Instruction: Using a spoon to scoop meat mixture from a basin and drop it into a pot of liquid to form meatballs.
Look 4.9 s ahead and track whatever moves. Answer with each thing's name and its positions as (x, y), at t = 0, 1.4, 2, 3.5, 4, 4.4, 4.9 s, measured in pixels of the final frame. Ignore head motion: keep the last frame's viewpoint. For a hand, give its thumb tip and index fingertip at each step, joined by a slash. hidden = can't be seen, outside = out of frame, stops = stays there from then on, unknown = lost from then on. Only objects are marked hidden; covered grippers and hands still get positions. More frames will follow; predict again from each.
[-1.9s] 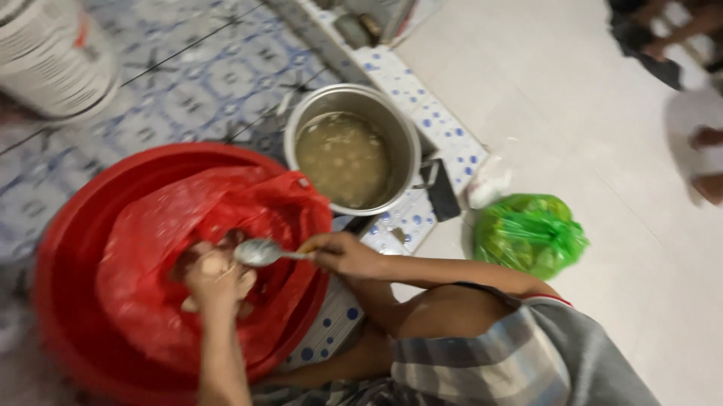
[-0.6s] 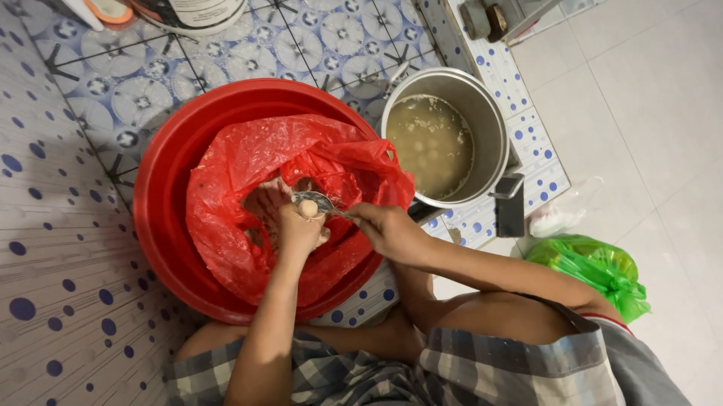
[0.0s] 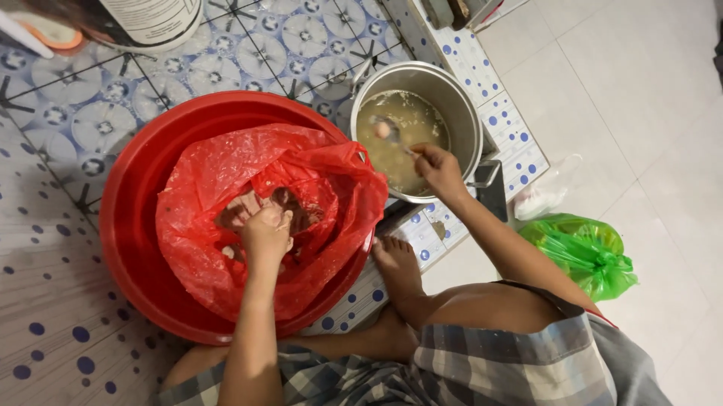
metal spoon: (400, 142) (330, 231) (344, 211) (345, 209) stops
handful of pale meat paste: (271, 227) (288, 208) (261, 228) (274, 232) (272, 219) (275, 231) (277, 221)
pale round meatball: hidden hidden (255, 218) (270, 227) (271, 225) (271, 223) (281, 224)
left hand: (285, 212)/(287, 221) (320, 218)/(318, 213) (281, 206)/(270, 213) (296, 217)/(289, 222) (304, 214)/(292, 202) (296, 216)/(287, 220) (298, 217)/(292, 205)
right hand: (414, 159)/(410, 154) (348, 231)/(340, 234) (373, 220)/(363, 217) (368, 219)/(360, 216) stops

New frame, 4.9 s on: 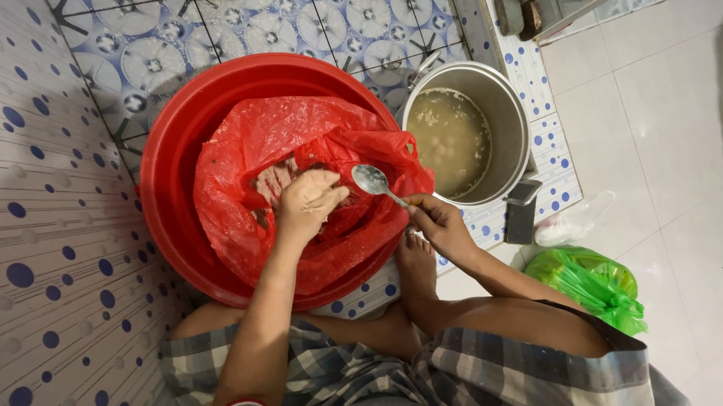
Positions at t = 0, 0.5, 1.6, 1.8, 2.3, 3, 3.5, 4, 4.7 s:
metal spoon: (386, 191) (359, 191) (456, 145) (449, 156) (423, 139) (367, 216) (404, 179) (413, 175) (410, 176)
handful of pale meat paste: (317, 193) (326, 208) (311, 199) (312, 198) (310, 204) (322, 187) (301, 193) (318, 198) (315, 195)
pale round meatball: (318, 197) (326, 199) (443, 134) hidden hidden hidden hidden hidden hidden
left hand: (339, 193)/(336, 180) (348, 200)/(345, 206) (329, 192)/(322, 203) (330, 192)/(322, 203) (319, 178)/(304, 188) (352, 195)/(346, 192) (320, 180)/(307, 179) (325, 188)/(324, 187) (335, 189)/(327, 190)
right hand: (410, 209)/(401, 201) (392, 213)/(379, 200) (467, 164)/(462, 157) (458, 171)/(455, 163) (447, 166)/(443, 162) (390, 218)/(384, 217) (435, 195)/(423, 190) (440, 190)/(432, 188) (438, 190)/(429, 188)

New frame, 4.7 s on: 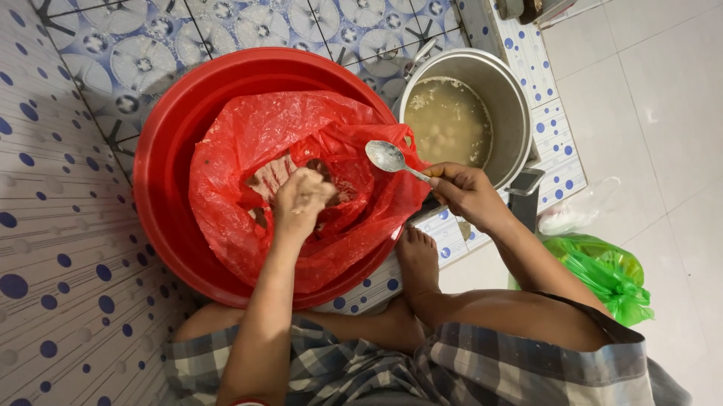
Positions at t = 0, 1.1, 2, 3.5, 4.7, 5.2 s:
metal spoon: (404, 167) (401, 169) (342, 187) (452, 129) (371, 176) (348, 208)
handful of pale meat paste: (308, 189) (309, 193) (314, 203) (308, 195) (306, 198) (313, 197)
pale round meatball: hidden hidden (311, 192) (429, 124) hidden hidden
left hand: (329, 182)/(321, 183) (326, 181)/(326, 180) (328, 192)/(325, 197) (322, 186)/(318, 199) (324, 175)/(315, 164) (289, 151)/(309, 177)
right hand: (433, 180)/(424, 178) (431, 182)/(421, 179) (377, 205)/(361, 194) (464, 148)/(458, 139) (393, 195)/(382, 187) (371, 217)/(362, 213)

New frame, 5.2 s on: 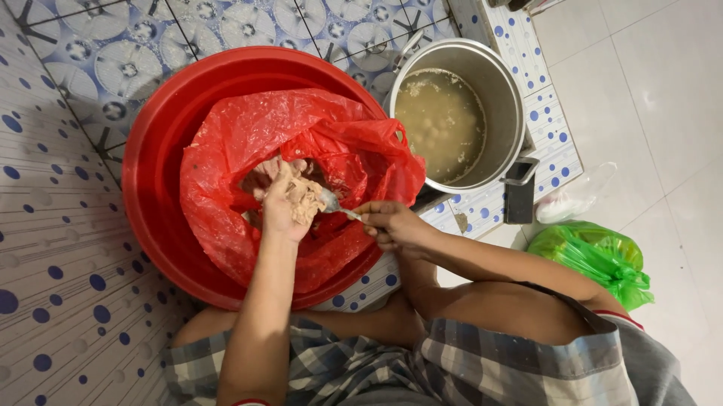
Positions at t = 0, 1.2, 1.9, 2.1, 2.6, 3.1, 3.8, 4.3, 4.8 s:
metal spoon: (340, 209) (326, 204) (330, 205) (336, 200) (341, 191) (333, 178) (320, 200) (339, 199) (355, 180)
handful of pale meat paste: (303, 200) (299, 203) (308, 213) (305, 215) (291, 200) (270, 166) (265, 168) (296, 187) (247, 178)
left hand: (276, 154)/(297, 179) (275, 163)/(281, 168) (299, 173)/(315, 192) (307, 170)/(309, 194) (267, 160)/(279, 184) (233, 137)/(253, 166) (248, 154)/(254, 145) (279, 173)/(293, 171) (232, 157)/(236, 154)
right hand: (363, 217)/(355, 213) (356, 222)/(342, 213) (368, 208)/(348, 198) (374, 207)/(353, 195) (382, 207)/(362, 193) (360, 199)/(343, 188) (365, 214)/(345, 198) (368, 217)/(355, 197) (387, 203)/(374, 179)

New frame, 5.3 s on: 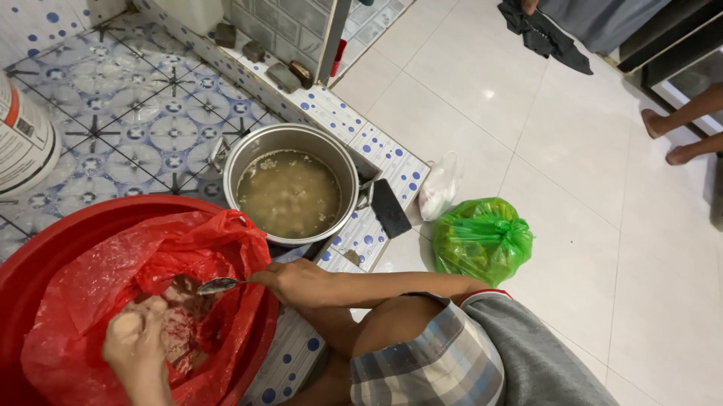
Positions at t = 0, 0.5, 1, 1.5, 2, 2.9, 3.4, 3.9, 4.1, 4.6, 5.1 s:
metal spoon: (234, 283) (236, 285) (239, 276) (243, 275) (242, 272) (203, 284) (192, 294) (225, 297) (237, 275) (306, 194) (315, 198)
handful of pale meat paste: (132, 328) (137, 334) (161, 322) (170, 323) (162, 315) (170, 317) (188, 322) (209, 316) (201, 314) (197, 320) (196, 319)
pale round meatball: hidden hidden hidden (163, 316) hidden hidden (182, 315) (200, 305) (210, 279) (295, 195) hidden
left hand: (152, 314)/(144, 311) (154, 311)/(146, 313) (159, 307)/(176, 309) (189, 297)/(183, 310) (186, 295)/(170, 290) (202, 299)/(183, 293) (209, 296)/(204, 311) (216, 300)/(218, 302) (214, 296)/(215, 301) (214, 301)/(212, 309) (214, 300)/(212, 312)
right hand: (275, 286)/(252, 276) (277, 286)/(251, 279) (270, 293)/(253, 273) (275, 276)/(256, 274) (274, 273)/(255, 270) (244, 283)/(224, 281) (233, 292)/(208, 290) (257, 290)/(246, 289) (272, 266)/(264, 266) (322, 202)/(315, 197) (330, 204)/(322, 198)

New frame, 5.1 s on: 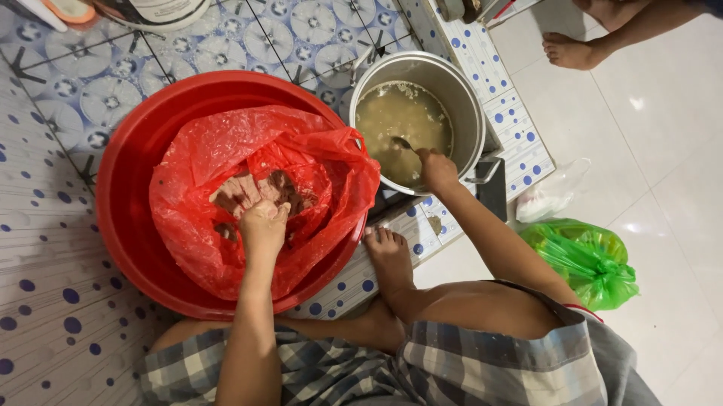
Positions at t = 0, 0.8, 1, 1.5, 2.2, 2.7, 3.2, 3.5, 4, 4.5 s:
metal spoon: (410, 148) (323, 172) (293, 199) (296, 198) (296, 196) (294, 226) (295, 224) (310, 180) (309, 220) (301, 217)
handful of pale meat paste: (265, 217) (258, 211) (256, 212) (258, 207) (271, 203) (267, 221) (285, 231) (262, 233) (275, 234) (283, 223)
left hand: (286, 207)/(281, 217) (230, 183)/(249, 197) (217, 187)/(241, 185) (204, 206)/(244, 173) (219, 203)/(266, 173) (214, 196)/(260, 174) (260, 195)/(293, 209) (240, 195)/(251, 225) (257, 199)/(279, 188) (240, 188)/(285, 194)
right hand: (424, 160)/(417, 151) (359, 188)/(345, 174) (336, 211)/(314, 198) (334, 214)/(312, 198) (328, 214)/(312, 201) (331, 227)/(316, 224) (341, 226)/(318, 218) (359, 200)/(332, 191) (343, 226)/(329, 221) (345, 228)/(320, 214)

